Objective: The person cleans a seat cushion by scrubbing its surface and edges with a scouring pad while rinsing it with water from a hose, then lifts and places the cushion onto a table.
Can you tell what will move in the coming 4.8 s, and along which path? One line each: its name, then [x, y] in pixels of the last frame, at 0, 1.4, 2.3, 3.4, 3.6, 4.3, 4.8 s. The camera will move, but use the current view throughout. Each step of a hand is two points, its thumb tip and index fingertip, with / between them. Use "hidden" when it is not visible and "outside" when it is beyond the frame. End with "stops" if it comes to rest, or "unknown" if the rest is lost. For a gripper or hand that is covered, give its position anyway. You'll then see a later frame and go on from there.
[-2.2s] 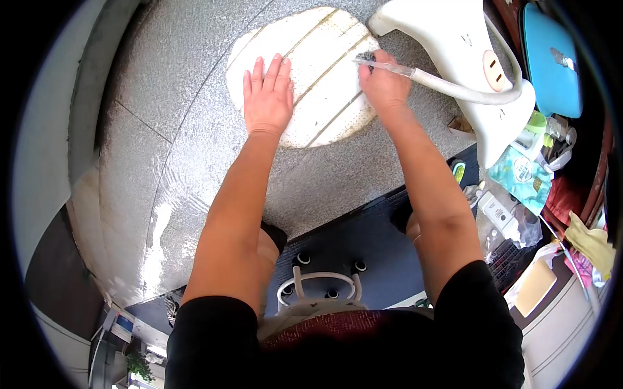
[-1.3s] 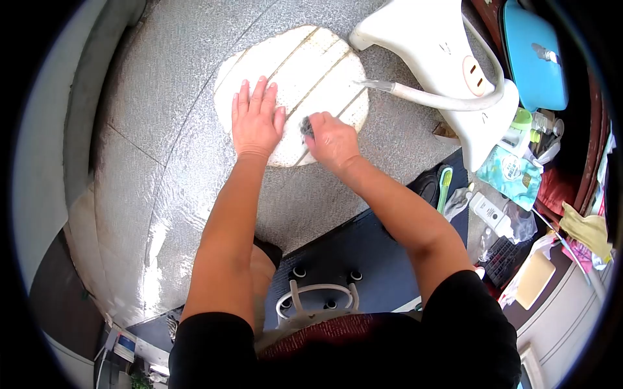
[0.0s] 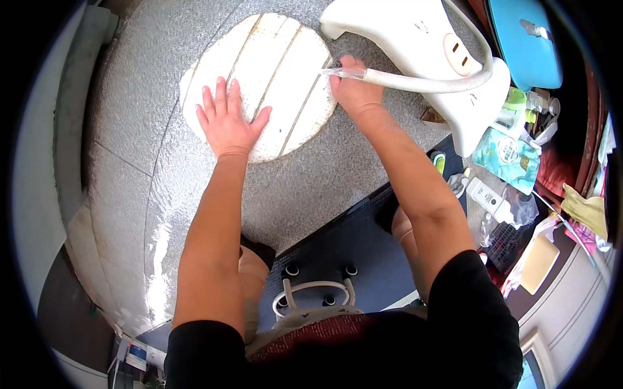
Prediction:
round white ribbed seat cushion: [260, 88] hidden [263, 107] [264, 111] [265, 111] [259, 112] [260, 138]
dark steel wool scouring pad: [338, 67] [339, 58] [266, 65] [217, 94] [270, 40] [265, 78] [333, 122]
right hand: [327, 84]/[338, 75] [332, 63]/[342, 51] [259, 71]/[272, 67] [221, 92]/[230, 82] [264, 47]/[275, 41] [263, 82]/[276, 75] [339, 102]/[346, 105]

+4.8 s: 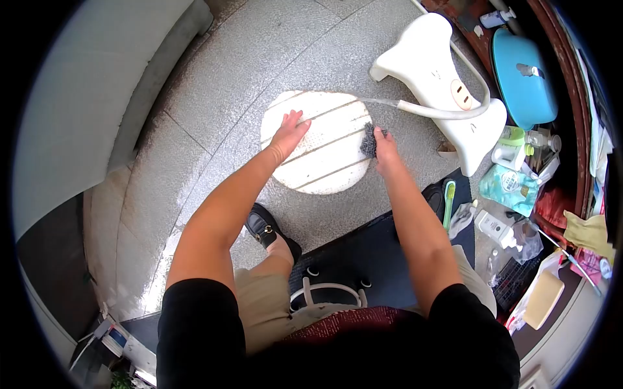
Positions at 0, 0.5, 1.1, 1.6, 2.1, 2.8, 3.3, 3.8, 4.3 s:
round white ribbed seat cushion: [317, 142] [286, 157] [329, 111] [346, 120] [351, 122] stops
dark steel wool scouring pad: [371, 142] [347, 158] [281, 144] [369, 117] [365, 105] [389, 92] [373, 91] [353, 102] [342, 92]
left hand: [312, 122]/[301, 110] [289, 159]/[261, 144] [244, 144]/[269, 140] [316, 160]/[314, 131] [326, 165]/[328, 128] [324, 167]/[326, 130] [327, 167]/[330, 132] stops
right hand: [378, 126]/[381, 132] [350, 143]/[348, 144] [281, 136]/[286, 131] [363, 117]/[378, 101] [358, 107]/[366, 102] [372, 96]/[377, 91] [368, 94]/[376, 83] [354, 113]/[354, 93] [341, 98]/[350, 88]

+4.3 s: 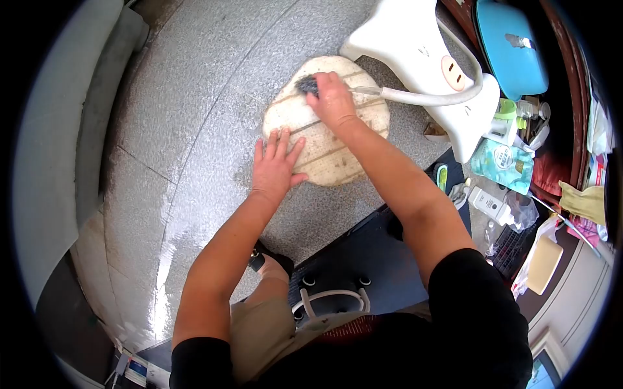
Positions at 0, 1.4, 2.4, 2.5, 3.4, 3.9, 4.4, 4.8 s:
dark steel wool scouring pad: [309, 87] [267, 108] [325, 106] [375, 91] [275, 117] [303, 124] [338, 108] [368, 107]
left hand: [305, 178]/[302, 140] [302, 181]/[300, 142] [305, 178]/[301, 142] [306, 180]/[302, 143] [297, 187]/[298, 152] [298, 185]/[300, 149] stops
right hand: [309, 95]/[318, 80] [270, 120]/[276, 104] [325, 117]/[333, 100] [360, 102]/[373, 92] [277, 132]/[281, 116] [313, 133]/[307, 118] [361, 114]/[362, 96] [348, 125]/[353, 107]

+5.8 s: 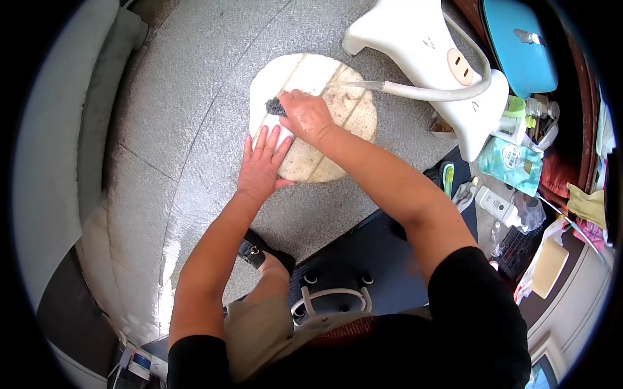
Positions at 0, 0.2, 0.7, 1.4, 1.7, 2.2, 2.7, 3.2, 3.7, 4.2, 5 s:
dark steel wool scouring pad: [276, 107] [314, 56] [310, 125] [295, 133] [321, 100] [312, 152] [318, 124] [317, 123] [341, 61] [335, 102] [336, 62]
left hand: [290, 187]/[288, 138] [292, 186]/[288, 139] [292, 185]/[285, 138] [295, 183]/[284, 136] [293, 185]/[281, 133] [294, 183]/[283, 133] [288, 141]/[282, 110] [294, 132]/[292, 109] [293, 131]/[295, 107] unknown
right hand: [283, 122]/[286, 104] [313, 65]/[322, 54] [320, 128]/[319, 116] [305, 133]/[309, 122] [323, 114]/[329, 101] [317, 160]/[319, 146] [325, 138]/[321, 125] [323, 132]/[319, 121] [331, 67]/[345, 57] [326, 113]/[338, 105] [330, 62]/[344, 56]

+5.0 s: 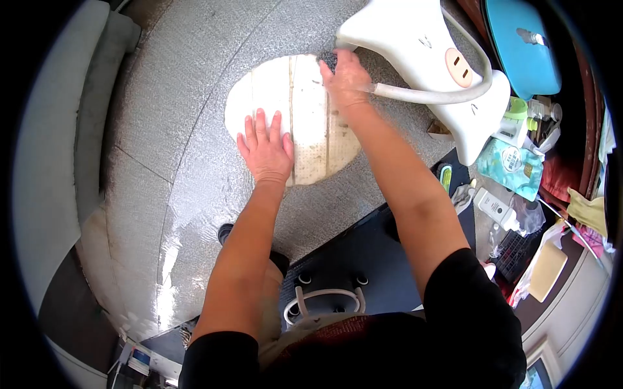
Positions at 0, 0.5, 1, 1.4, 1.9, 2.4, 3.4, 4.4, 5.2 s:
round white ribbed seat cushion: [294, 119] [314, 124] [318, 128] [310, 116] [316, 125] [316, 122] stops
dark steel wool scouring pad: [329, 62] [313, 79] [345, 87] [301, 81] [347, 80] [331, 67] [298, 57] [339, 77] [354, 69]
left hand: [286, 136]/[276, 114] [315, 160]/[303, 115] [322, 163]/[305, 119] [321, 149]/[292, 109] [317, 152]/[308, 125] [318, 150]/[315, 121] [317, 151]/[310, 122] stops
right hand: [322, 63]/[337, 56] [313, 86]/[319, 71] [340, 93]/[346, 82] [300, 96]/[306, 81] [336, 81]/[352, 76] [320, 70]/[337, 63] [295, 66]/[306, 57] [337, 84]/[342, 71] [332, 76]/[344, 67]

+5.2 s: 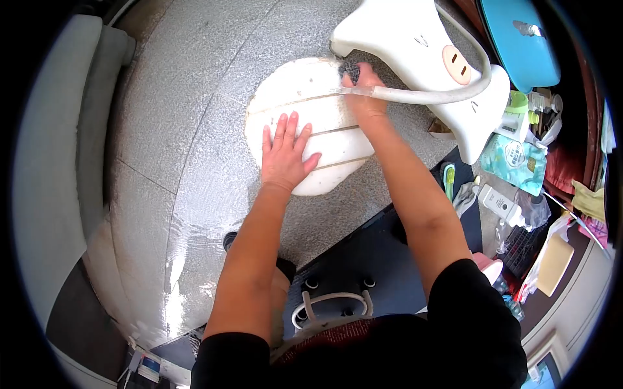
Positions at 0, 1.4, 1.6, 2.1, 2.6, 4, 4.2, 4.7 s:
round white ribbed seat cushion: [311, 125] [316, 130] [316, 130] [315, 127] [312, 126] [318, 145] [317, 145] [311, 133]
dark steel wool scouring pad: [350, 72] [337, 82] [323, 126] [322, 122] [345, 69] [297, 116] [352, 79] [314, 125]
left hand: [316, 154]/[307, 125] [321, 160]/[309, 133] [321, 153]/[309, 113] [321, 149]/[305, 110] [323, 148]/[303, 109] [327, 173]/[304, 135] [329, 172]/[307, 133] [326, 156]/[294, 121]
right hand: [329, 80]/[341, 70] [332, 85]/[346, 76] [319, 136]/[329, 121] [319, 131]/[332, 117] [336, 73]/[353, 69] [295, 127]/[306, 113] [344, 90]/[359, 81] [311, 128]/[322, 117]

